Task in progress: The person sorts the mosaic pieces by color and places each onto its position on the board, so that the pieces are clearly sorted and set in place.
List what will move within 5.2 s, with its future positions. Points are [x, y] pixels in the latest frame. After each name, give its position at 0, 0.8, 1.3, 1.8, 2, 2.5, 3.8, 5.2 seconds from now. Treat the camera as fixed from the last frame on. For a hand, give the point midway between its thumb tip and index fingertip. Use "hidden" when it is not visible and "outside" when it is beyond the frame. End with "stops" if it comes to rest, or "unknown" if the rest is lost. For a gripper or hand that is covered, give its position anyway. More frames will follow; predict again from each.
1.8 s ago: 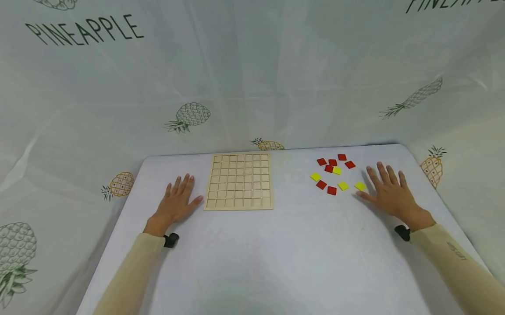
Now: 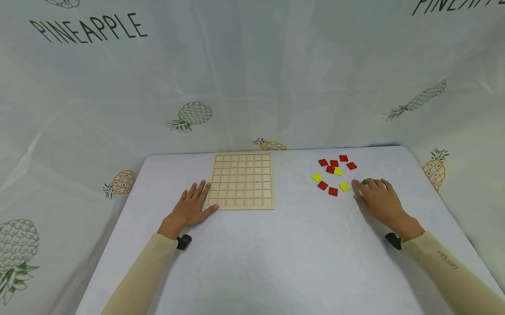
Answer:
yellow square mosaic tile: hidden [362, 191] [359, 189] [342, 180] [333, 180] [309, 178] [238, 168] [215, 165]
right hand: [360, 193] [366, 196] [363, 194] [349, 187] [339, 184] [313, 179] [238, 170] [215, 166]

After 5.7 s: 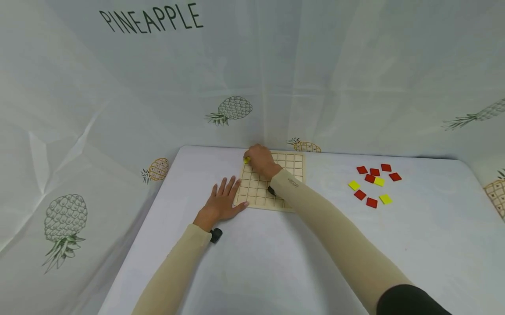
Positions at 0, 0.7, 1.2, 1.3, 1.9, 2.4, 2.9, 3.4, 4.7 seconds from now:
right hand: [247, 161] [250, 166] [264, 173] [268, 175] [298, 184] [332, 190] [354, 189] stops

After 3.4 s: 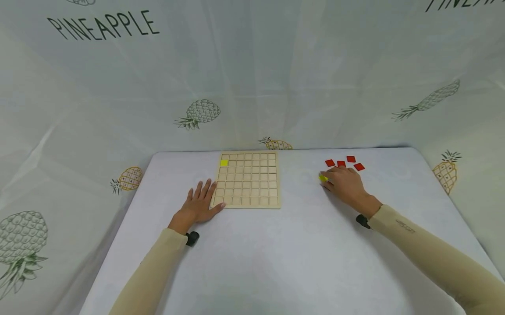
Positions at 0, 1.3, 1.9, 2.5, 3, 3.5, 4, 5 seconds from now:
yellow square mosaic tile: [324, 179] [320, 180] [308, 174] [287, 170] [265, 170] [252, 165] [245, 164] [237, 163]
right hand: [326, 180] [325, 180] [311, 175] [289, 171] [268, 168] [253, 164] [246, 163] [237, 165]

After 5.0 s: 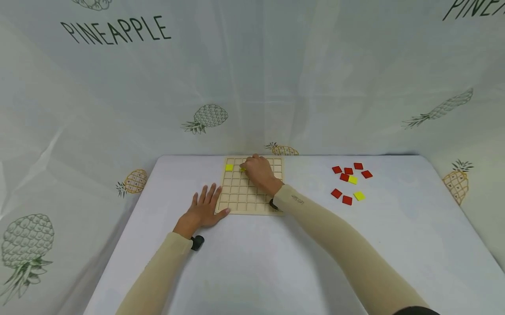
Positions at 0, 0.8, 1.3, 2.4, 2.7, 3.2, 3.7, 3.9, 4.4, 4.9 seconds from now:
right hand: [243, 170] [237, 167] [237, 167] [244, 172] [254, 174] [267, 178] [279, 180] [285, 181] [301, 184] [313, 189]

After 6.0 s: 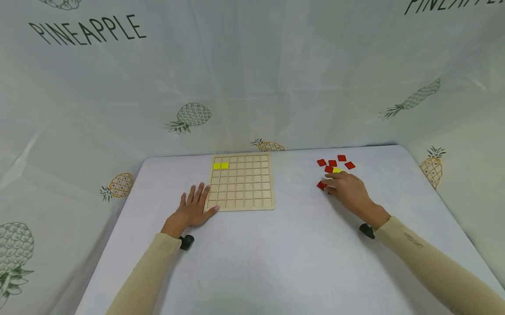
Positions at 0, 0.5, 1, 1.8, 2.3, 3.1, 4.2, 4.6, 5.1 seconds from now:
yellow square mosaic tile: hidden hidden [343, 186] [343, 187] [343, 188] [342, 189] [334, 180] [331, 179] [325, 177]
right hand: [329, 187] [341, 188] [348, 188] [347, 190] [347, 191] [347, 192] [341, 185] [337, 183] [331, 181]

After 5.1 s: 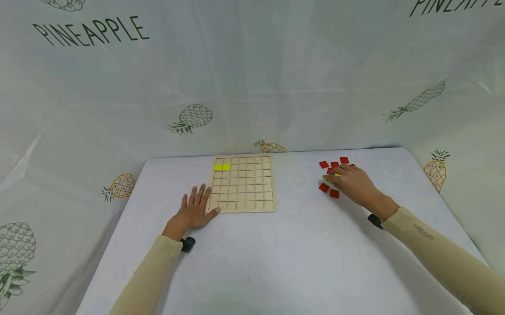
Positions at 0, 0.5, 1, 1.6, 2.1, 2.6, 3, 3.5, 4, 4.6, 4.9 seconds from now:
yellow square mosaic tile: [327, 179] [318, 177] [308, 176] [295, 174] [279, 172] [264, 169] [256, 167] [248, 167] [240, 167] [232, 167] [231, 167]
right hand: [334, 183] [326, 181] [315, 179] [299, 178] [282, 175] [266, 172] [259, 170] [250, 170] [242, 170] [234, 168] [231, 166]

